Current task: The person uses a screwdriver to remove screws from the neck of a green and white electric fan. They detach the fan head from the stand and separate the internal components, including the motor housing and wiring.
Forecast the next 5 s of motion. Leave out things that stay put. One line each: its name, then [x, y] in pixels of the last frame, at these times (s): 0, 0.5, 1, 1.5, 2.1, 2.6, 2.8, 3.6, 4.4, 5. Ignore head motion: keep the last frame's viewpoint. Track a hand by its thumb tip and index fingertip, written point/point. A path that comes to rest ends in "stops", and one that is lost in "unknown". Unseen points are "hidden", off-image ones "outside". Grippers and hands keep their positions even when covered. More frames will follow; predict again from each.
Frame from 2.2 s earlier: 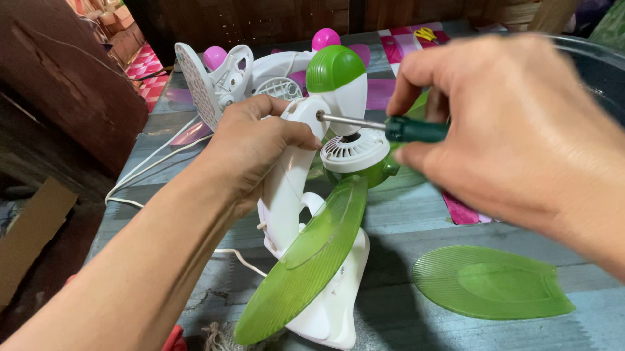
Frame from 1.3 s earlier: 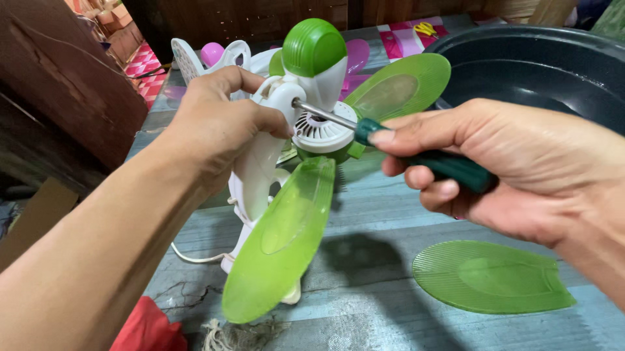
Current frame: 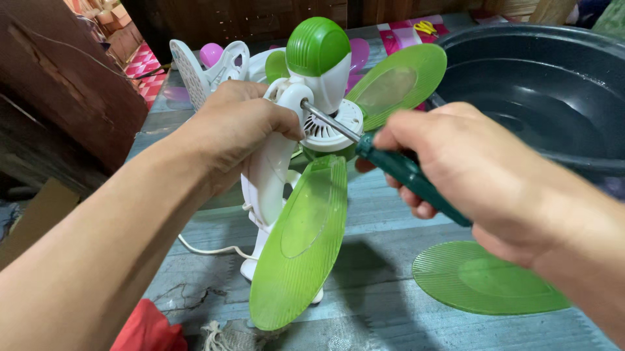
green and white clip fan: [322, 146] [324, 149] [323, 148] [332, 141] [325, 144] [328, 145] [310, 123] [324, 111] [350, 112] [323, 130]
green-handled screwdriver: [386, 160] [375, 133] [375, 146] [389, 138] [385, 130] [397, 135] [408, 144] [447, 207] [453, 198] [402, 112]
left hand: [298, 132]/[306, 119] [296, 141]/[311, 129] [296, 138]/[308, 128] [317, 133]/[293, 99] [306, 139]/[283, 97] [309, 138]/[288, 93] [324, 143]/[286, 87] [408, 182]/[384, 121] [349, 121]/[306, 67] [266, 100]/[278, 80]
right hand: [368, 134]/[373, 165] [379, 144]/[371, 141] [369, 153]/[367, 166] [388, 161]/[386, 145] [386, 144]/[393, 156] [376, 150]/[395, 130] [385, 155]/[401, 146] [415, 223]/[423, 220] [424, 186]/[405, 176] [364, 134]/[337, 101]

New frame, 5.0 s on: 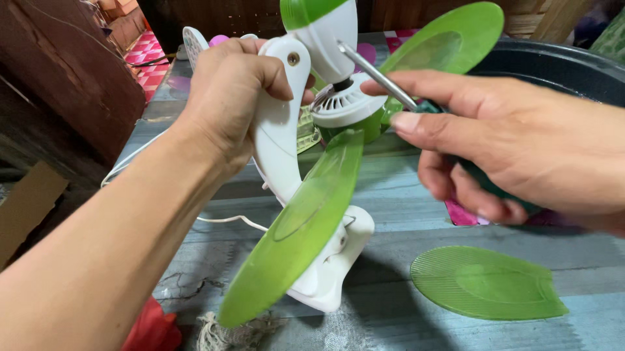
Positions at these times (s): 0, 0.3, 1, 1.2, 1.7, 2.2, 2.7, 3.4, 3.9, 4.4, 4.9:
green and white clip fan: [339, 125] [340, 134] [345, 133] [344, 131] [348, 135] [346, 134] [350, 134] [354, 140] stops
green-handled screwdriver: [426, 109] [392, 102] [401, 99] [396, 102] [397, 84] [418, 97] [416, 100] [430, 110] [424, 105] [405, 120] [418, 107]
left hand: [285, 90]/[298, 71] [290, 102]/[288, 71] [300, 102]/[296, 70] [299, 100]/[293, 68] [303, 103]/[295, 71] [294, 99]/[305, 90] [299, 96]/[295, 76] [310, 95]/[304, 75] [309, 98]/[305, 75] [308, 96]/[303, 76] [311, 99]/[308, 89]
right hand: [388, 128]/[359, 95] [411, 100]/[407, 96] [427, 89]/[407, 99] [433, 89]/[423, 114] [434, 81]/[426, 74] [452, 45]/[423, 97] [461, 102]/[446, 96] [482, 81]/[459, 122] [449, 137]/[456, 114] [424, 127]/[435, 157] [418, 123]/[439, 102]

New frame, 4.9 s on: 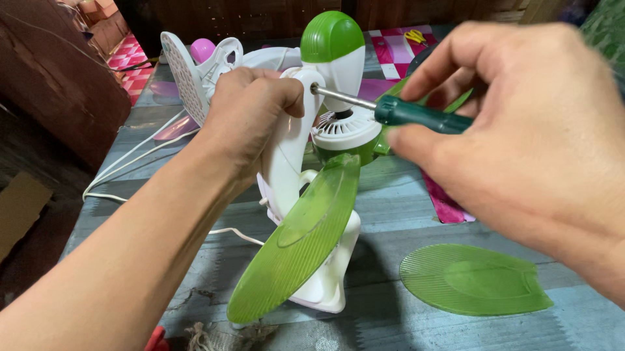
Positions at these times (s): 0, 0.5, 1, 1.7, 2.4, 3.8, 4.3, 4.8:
green and white clip fan: [342, 145] [336, 153] [337, 150] [338, 155] [339, 154] [335, 157] [334, 157] [340, 155]
green-handled screwdriver: [400, 112] [404, 128] [395, 149] [411, 161] [396, 141] [399, 178] [345, 121] [397, 131]
right hand: [401, 128]/[421, 106] [438, 98]/[424, 147] [412, 173]/[410, 155] [384, 138]/[386, 166] [387, 129]/[401, 152] [362, 141]/[352, 154] [368, 155]/[405, 175] [393, 154]/[418, 125]

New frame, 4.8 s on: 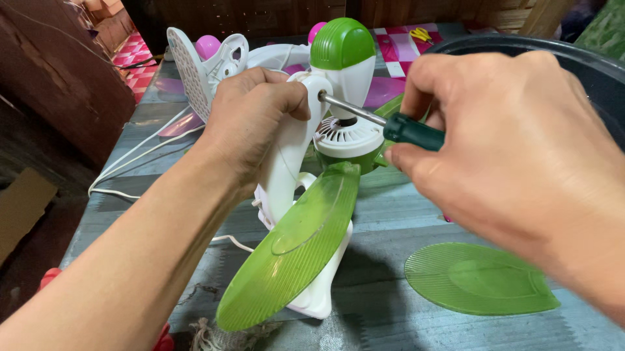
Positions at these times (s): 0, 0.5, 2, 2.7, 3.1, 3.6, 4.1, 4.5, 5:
green and white clip fan: [344, 153] [345, 155] [345, 152] [325, 167] [303, 157] [356, 117] [332, 131] [348, 172] [350, 169]
green-handled screwdriver: [402, 129] [419, 163] [408, 137] [425, 142] [350, 185] [319, 205] [293, 153] [277, 141] [266, 128]
left hand: [302, 109]/[302, 102] [306, 110]/[304, 101] [305, 110]/[303, 100] [270, 100]/[293, 86] [297, 130]/[315, 112] [339, 147]/[296, 130] [293, 170]/[295, 163] [274, 156]/[282, 151] [277, 149]/[277, 120]
right hand: [398, 153]/[423, 123] [389, 137]/[409, 169] [407, 145]/[416, 106] [410, 106]/[382, 122] [334, 154]/[318, 155] [321, 136]/[323, 150] [334, 143]/[330, 159] [343, 154]/[352, 94] [336, 113]/[328, 97]

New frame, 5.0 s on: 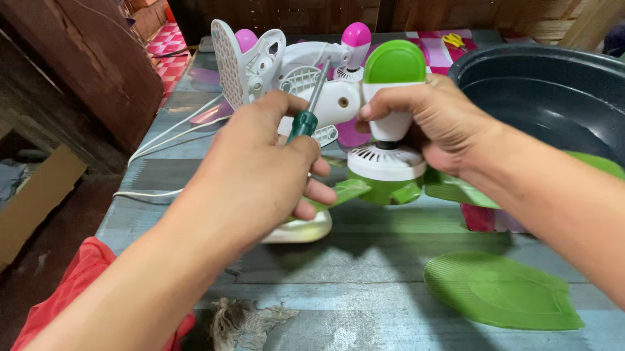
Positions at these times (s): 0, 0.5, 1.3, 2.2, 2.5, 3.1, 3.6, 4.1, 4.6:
green and white clip fan: [379, 170] [400, 184] [403, 185] [403, 185] [405, 186] [383, 190] stops
green-handled screwdriver: [304, 124] [320, 125] [330, 109] [342, 97] [354, 71] [287, 338] [304, 306] [333, 247] [304, 140]
left hand: [315, 144]/[313, 116] [302, 128]/[314, 129] [317, 131]/[319, 75] [271, 69]/[277, 56] [304, 46]/[315, 54] [414, 342]/[400, 311] [293, 309]/[287, 290] [300, 260]/[286, 251] [313, 139]/[293, 126]
right hand: [371, 114]/[362, 97] [391, 118]/[383, 109] [393, 118]/[387, 108] [394, 120]/[388, 111] [395, 120]/[386, 112] [384, 131]/[382, 124] [383, 140]/[374, 133] [384, 144]/[372, 132] [382, 136]/[373, 127]

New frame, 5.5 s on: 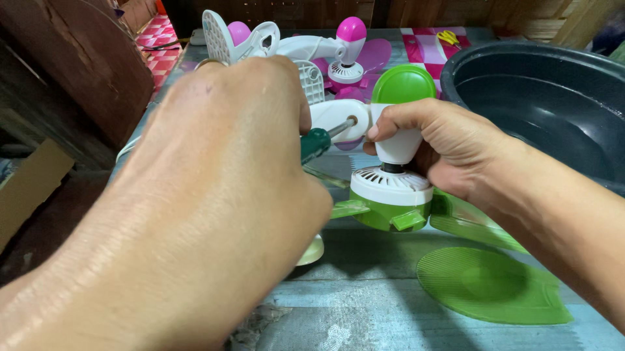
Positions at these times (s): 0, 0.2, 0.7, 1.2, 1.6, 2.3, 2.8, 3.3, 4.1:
green and white clip fan: [383, 191] [383, 191] [384, 190] [385, 190] [390, 188] [399, 176] [397, 171] [397, 176] [366, 228]
green-handled screwdriver: [312, 144] [310, 126] [313, 112] [303, 113] [315, 122] [323, 118] [315, 151] [325, 160] hidden
left hand: [277, 182]/[251, 170] [275, 143]/[251, 132] [289, 119]/[247, 131] [283, 129]/[243, 139] [281, 148]/[251, 150] [307, 136]/[278, 125] [318, 115]/[333, 131] [321, 122]/[336, 139] unknown
right hand: [377, 133]/[366, 123] [377, 132]/[366, 121] [379, 129]/[370, 119] [381, 129]/[372, 117] [387, 127]/[377, 117] [391, 115]/[386, 102] [390, 110]/[386, 97] [392, 112]/[386, 98] [386, 237]/[374, 176]

